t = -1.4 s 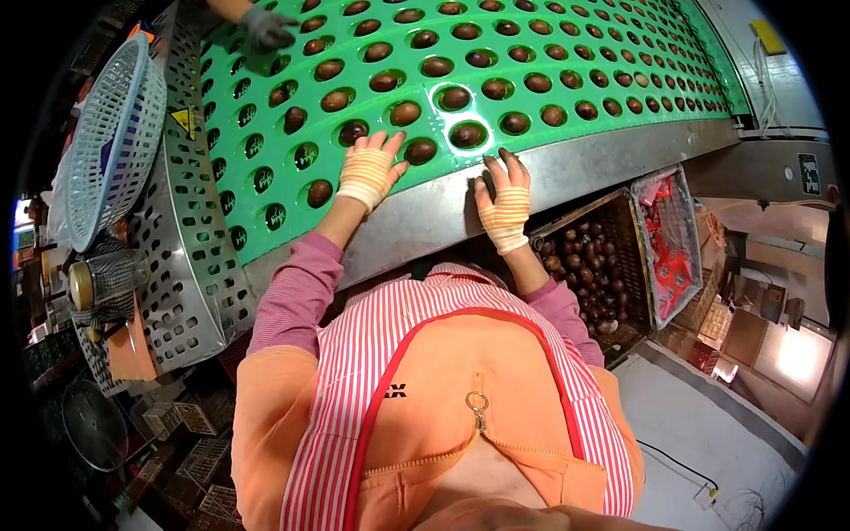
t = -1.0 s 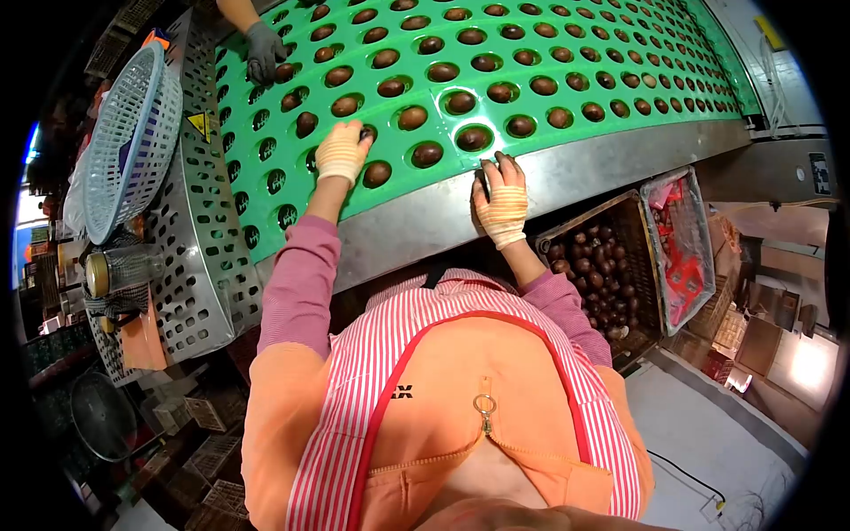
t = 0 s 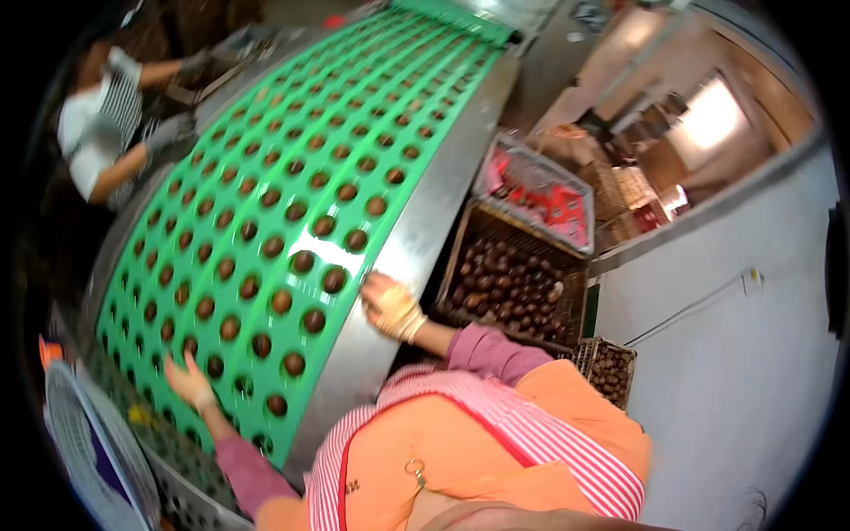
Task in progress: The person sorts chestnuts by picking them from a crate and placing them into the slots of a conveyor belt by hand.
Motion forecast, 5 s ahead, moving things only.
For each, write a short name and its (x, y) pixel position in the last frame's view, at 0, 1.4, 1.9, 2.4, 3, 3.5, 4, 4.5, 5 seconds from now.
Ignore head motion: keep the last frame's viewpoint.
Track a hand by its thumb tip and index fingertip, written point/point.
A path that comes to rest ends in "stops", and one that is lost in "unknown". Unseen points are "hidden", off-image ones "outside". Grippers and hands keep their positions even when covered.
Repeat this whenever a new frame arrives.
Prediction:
handful of brown chestnuts: hidden hidden hidden (485, 296) (490, 312) (510, 290) (418, 281) (220, 416) hidden
left hand: (183, 352)/(166, 352) (473, 327)/(469, 283) (468, 325)/(467, 283) (482, 324)/(467, 283) (494, 328)/(477, 286) (517, 307)/(502, 274) (441, 301)/(401, 259) (237, 421)/(197, 407) (260, 453)/(238, 453)
right hand: (372, 304)/(368, 296) (523, 341)/(510, 314) (492, 320)/(493, 299) (494, 282)/(497, 272) (496, 292)/(481, 302) (509, 273)/(492, 279) (411, 259)/(393, 270) (207, 409)/(210, 413) (243, 416)/(222, 401)

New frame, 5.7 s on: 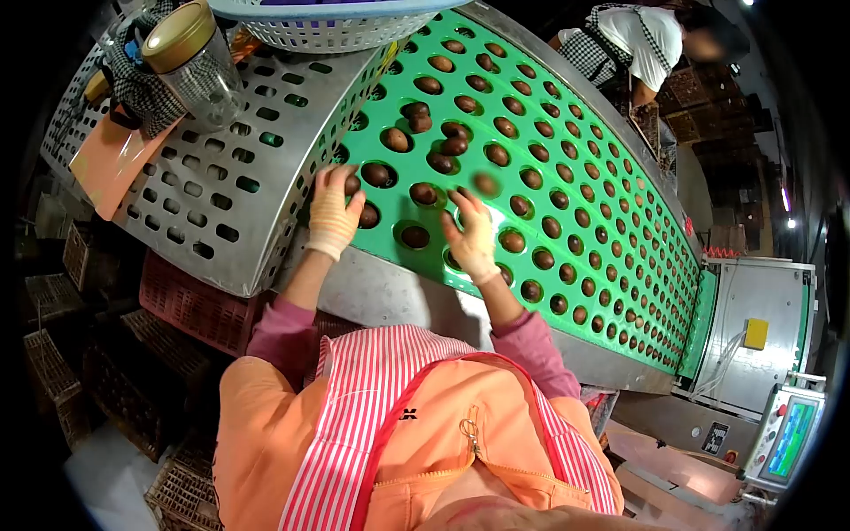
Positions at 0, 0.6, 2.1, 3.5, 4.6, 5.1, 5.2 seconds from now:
handful of brown chestnuts: hidden hidden hidden hidden (438, 393) (416, 390) (419, 394)
left hand: (361, 196)/(355, 166) (403, 151)/(406, 123) (364, 134)/(371, 119) (421, 395)/(469, 400) (416, 389)/(458, 370) (391, 400)/(433, 376) (393, 402)/(437, 379)
right hand: (444, 216)/(452, 193) (522, 309)/(532, 299) (520, 305)/(530, 299) (402, 421)/(442, 429) (446, 407)/(447, 398) (436, 398)/(421, 387) (440, 404)/(423, 391)

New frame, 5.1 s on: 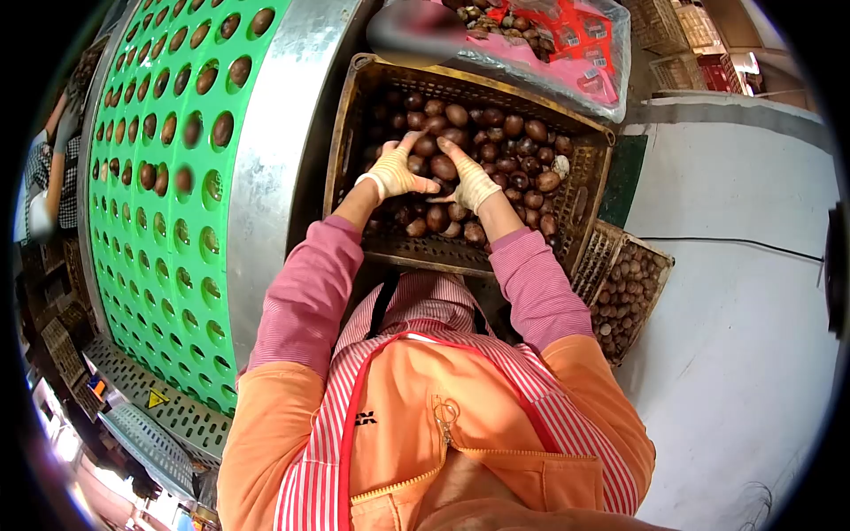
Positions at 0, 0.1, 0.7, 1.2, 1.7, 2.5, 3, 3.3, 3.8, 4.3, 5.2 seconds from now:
handful of brown chestnuts: (433, 158) (437, 155) (371, 149) (171, 303) (157, 295) hidden hidden hidden hidden hidden hidden
dark brown chestnut: hidden hidden hidden (157, 298) (137, 335) (136, 281) (176, 327) hidden hidden hidden hidden
dark brown chestnut: hidden hidden hidden hidden hidden (183, 269) (183, 269) (183, 269) (189, 263) (127, 193) (152, 240)
left hand: (436, 193)/(422, 132) (439, 191)/(425, 129) (369, 198)/(346, 102) (182, 316)/(153, 291) (131, 338)/(136, 312) (138, 276)/(138, 272) (182, 328)/(175, 326) (185, 314)/(160, 302) (201, 279)/(181, 251) (135, 198)/(118, 189) (155, 270)/(142, 249)
right hand: (440, 137)/(439, 147) (444, 135)/(442, 147) (376, 105)/(360, 120) (148, 294)/(162, 284) (158, 252)/(157, 227) (141, 199)/(134, 190) (209, 210)/(193, 206) (224, 217)/(205, 203) (231, 207)/(220, 190) stops

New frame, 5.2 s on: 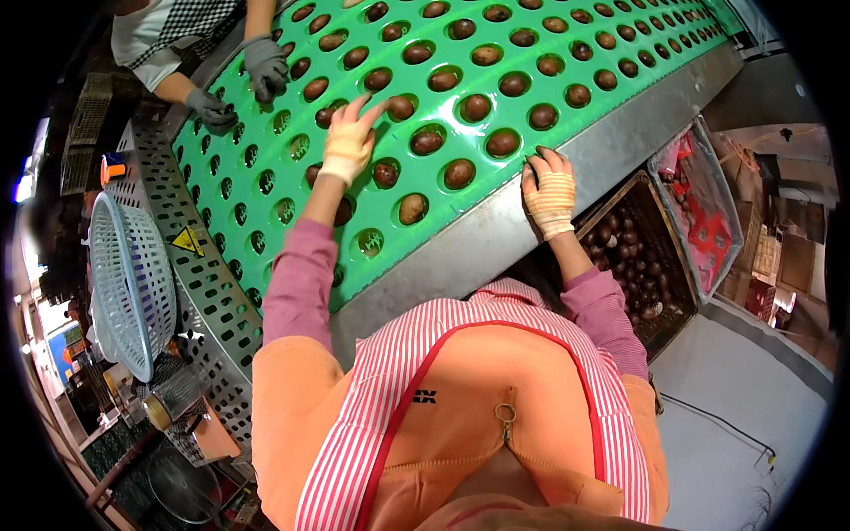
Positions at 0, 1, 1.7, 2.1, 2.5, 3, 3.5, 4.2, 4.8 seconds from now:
handful of brown chestnuts: hidden hidden hidden hidden (622, 239) (622, 237) (621, 236) (635, 257) (387, 234)
left hand: (370, 131)/(385, 103) (365, 166)/(373, 140) (440, 192)/(436, 156) (569, 215)/(576, 186) (614, 236)/(628, 205) (618, 242)/(617, 205) (617, 249)/(621, 212) (638, 283)/(644, 240) (410, 262)/(368, 205)
right hand: (528, 169)/(531, 159) (526, 167)/(528, 159) (527, 175)/(533, 169) (634, 253)/(638, 245) (633, 247)/(636, 247) (642, 239)/(636, 237) (650, 239)/(635, 233) (656, 252)/(635, 243) (380, 226)/(379, 210)

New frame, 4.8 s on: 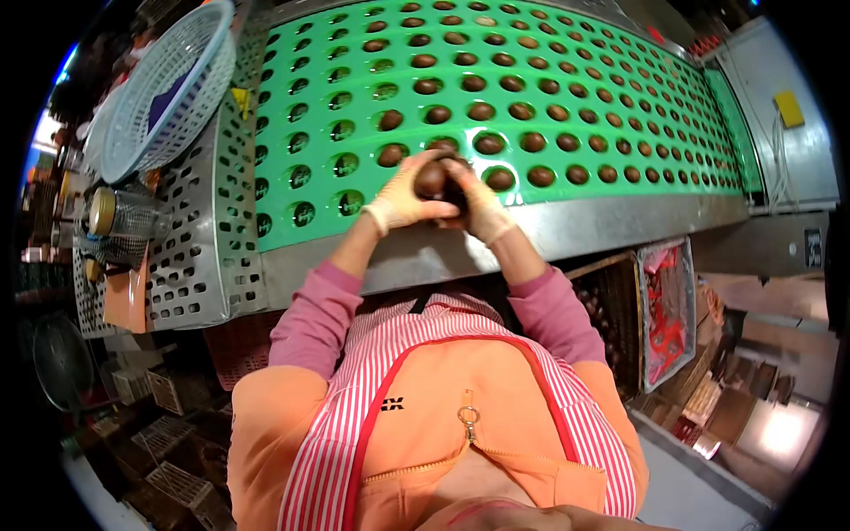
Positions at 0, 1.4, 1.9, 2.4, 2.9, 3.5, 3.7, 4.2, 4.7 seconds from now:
left hand: (446, 212)/(438, 152) (321, 105)/(302, 100) (305, 180)/(293, 162) (322, 229)/(317, 202) (339, 171)/(315, 142) (351, 117)/(330, 98) (407, 127)/(392, 93) (449, 157)/(444, 118) (493, 244)/(500, 220)
right hand: (450, 163)/(442, 161) (390, 96)/(377, 78) (404, 201)/(393, 174) (487, 212)/(495, 196) (486, 212)/(495, 190) (489, 209)/(502, 189) (488, 210)/(502, 190) (491, 211)/(503, 190) (577, 271)/(595, 262)

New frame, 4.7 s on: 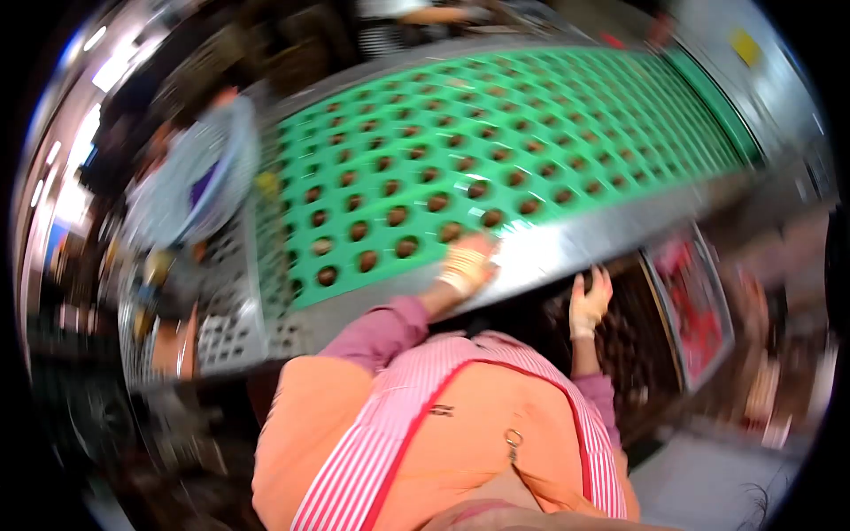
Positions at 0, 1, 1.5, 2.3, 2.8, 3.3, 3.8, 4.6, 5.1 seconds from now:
whitish chestnut: hidden (648, 395) (648, 395) (648, 395) (629, 386) (614, 358) (614, 358) (600, 347) (599, 330)
left hand: (492, 270)/(494, 248) (490, 261)/(492, 237) (490, 262)/(492, 237) (490, 262)/(491, 237) (494, 263)/(493, 236) (583, 310)/(601, 291) (580, 341)/(598, 321) (578, 360)/(594, 330) (591, 353)/(598, 322)
right hand: (578, 277)/(593, 264) (624, 379)/(631, 383) (625, 365)/(629, 363) (628, 362)/(637, 358) (619, 388)/(630, 390) (635, 365)/(639, 368) (628, 364)/(631, 373) (612, 353)/(606, 359) (610, 348)/(592, 350)

